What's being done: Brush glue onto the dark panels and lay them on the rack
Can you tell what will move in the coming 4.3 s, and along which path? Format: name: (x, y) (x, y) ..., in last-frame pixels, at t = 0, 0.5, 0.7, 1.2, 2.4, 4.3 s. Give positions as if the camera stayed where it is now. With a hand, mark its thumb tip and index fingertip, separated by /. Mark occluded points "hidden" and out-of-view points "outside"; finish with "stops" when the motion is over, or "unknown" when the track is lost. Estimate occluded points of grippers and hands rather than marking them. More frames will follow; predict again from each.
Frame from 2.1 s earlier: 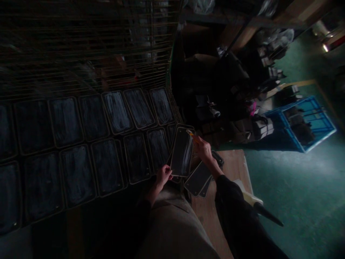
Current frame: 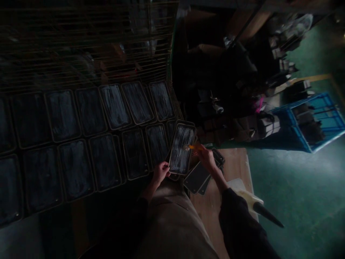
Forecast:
yellow-handled glue brush: (192, 147) (189, 134) (194, 135) (185, 175) (215, 170) (193, 152)
dark rounded panel: (182, 148) (182, 149) (181, 149) (183, 149) (185, 150) (131, 153)
left hand: (171, 167)/(169, 166) (171, 167)/(169, 166) (171, 167)/(169, 165) (171, 168)/(170, 166) (176, 173)/(175, 163) (167, 169)/(163, 172)
right hand: (196, 150)/(193, 148) (191, 140)/(186, 137) (197, 142)/(192, 138) (188, 178)/(184, 176) (217, 177)/(214, 169) (194, 160)/(190, 156)

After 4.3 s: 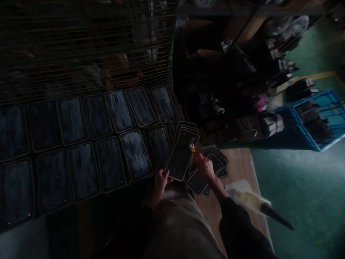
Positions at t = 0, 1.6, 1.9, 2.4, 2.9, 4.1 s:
yellow-handled glue brush: (195, 152) (185, 172) (197, 139) (180, 158) (181, 159) (200, 146)
right hand: (196, 159)/(193, 155) (189, 171)/(185, 172) (200, 141)/(197, 137) (182, 167)/(177, 163) (182, 165)/(178, 161) (202, 150)/(200, 146)

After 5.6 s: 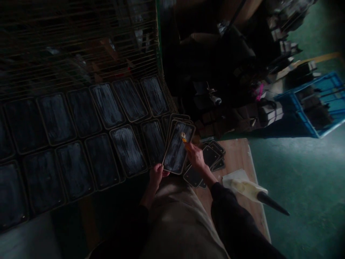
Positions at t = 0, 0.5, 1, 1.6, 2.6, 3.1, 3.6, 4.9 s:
yellow-handled glue brush: (185, 141) (182, 170) (188, 166) (186, 178) hidden hidden (243, 191) (245, 194)
dark rounded panel: (178, 147) (178, 148) (179, 148) (180, 147) (160, 87) (154, 92) stops
left hand: (164, 166)/(164, 166) (164, 166)/(164, 167) (166, 166)/(166, 167) (169, 167)/(167, 168) (149, 97)/(148, 90) (156, 108)/(153, 108) unknown
right hand: (187, 149)/(183, 145) (186, 174)/(182, 171) (191, 171)/(188, 168) (191, 181)/(187, 179) unknown

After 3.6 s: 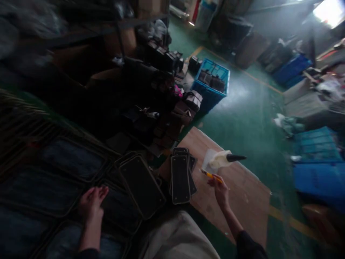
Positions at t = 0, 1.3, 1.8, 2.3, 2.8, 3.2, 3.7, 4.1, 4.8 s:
yellow-handled glue brush: (212, 176) (220, 169) (223, 170) (224, 174) (224, 181) (221, 177) (199, 165) (191, 159) (191, 190)
stack of dark panels: (140, 185) hidden (144, 183) (158, 179) (172, 175) (183, 173) (180, 151) stops
right hand: (215, 177)/(213, 175) (220, 171)/(219, 169) (227, 169)/(224, 170) (227, 176)/(227, 176) (229, 186)/(229, 186) (226, 180)/(223, 178) (201, 169)/(199, 166) (193, 164)/(191, 161) (195, 193)/(192, 193)

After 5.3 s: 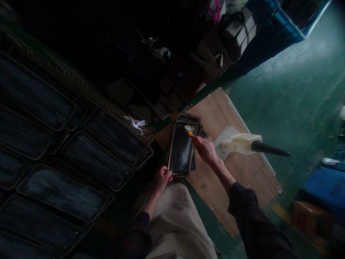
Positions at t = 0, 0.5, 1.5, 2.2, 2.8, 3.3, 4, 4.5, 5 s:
yellow-handled glue brush: (191, 135) (180, 172) (185, 136) (178, 178) (191, 181) (193, 141) (228, 162) (212, 157) (207, 158)
dark rounded panel: (182, 148) (183, 148) (182, 148) (183, 147) (183, 148) (183, 148) (191, 166) (94, 167) (89, 166)
left hand: (172, 171)/(169, 172) (172, 170)/(169, 172) (171, 170)/(169, 171) (172, 170)/(169, 171) (173, 170)/(169, 172) (175, 170)/(170, 171) (180, 191)/(180, 186) (98, 207)/(102, 203) (107, 203)/(105, 201)
right hand: (193, 143)/(190, 139) (185, 173)/(181, 172) (189, 143)/(186, 140) (184, 189)/(180, 185) (195, 189)/(192, 185) (196, 153)/(193, 149) (231, 169)/(232, 162) (215, 165)/(217, 156) (211, 166)/(212, 158)

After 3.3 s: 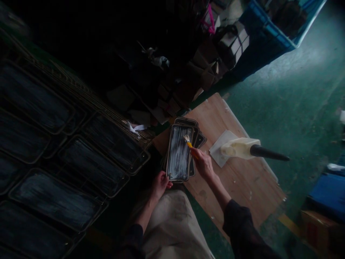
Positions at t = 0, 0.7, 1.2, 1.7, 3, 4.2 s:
yellow-handled glue brush: (190, 145) (224, 166) (207, 161) (203, 162) (184, 182) (181, 167)
dark rounded panel: (180, 153) (185, 170) (87, 171) (82, 171) stops
dark rounded panel: hidden hidden (169, 155) (169, 155) (180, 152) (180, 150)
left hand: (171, 175)/(167, 177) (173, 196)/(175, 192) (88, 214)/(93, 210) (98, 211)/(97, 209) (171, 172)/(167, 177) (171, 172)/(168, 177)
right hand: (192, 157)/(189, 153) (227, 173)/(228, 166) (210, 169)/(213, 160) (206, 170)/(208, 162) (187, 185)/(183, 183) (184, 164)/(181, 166)

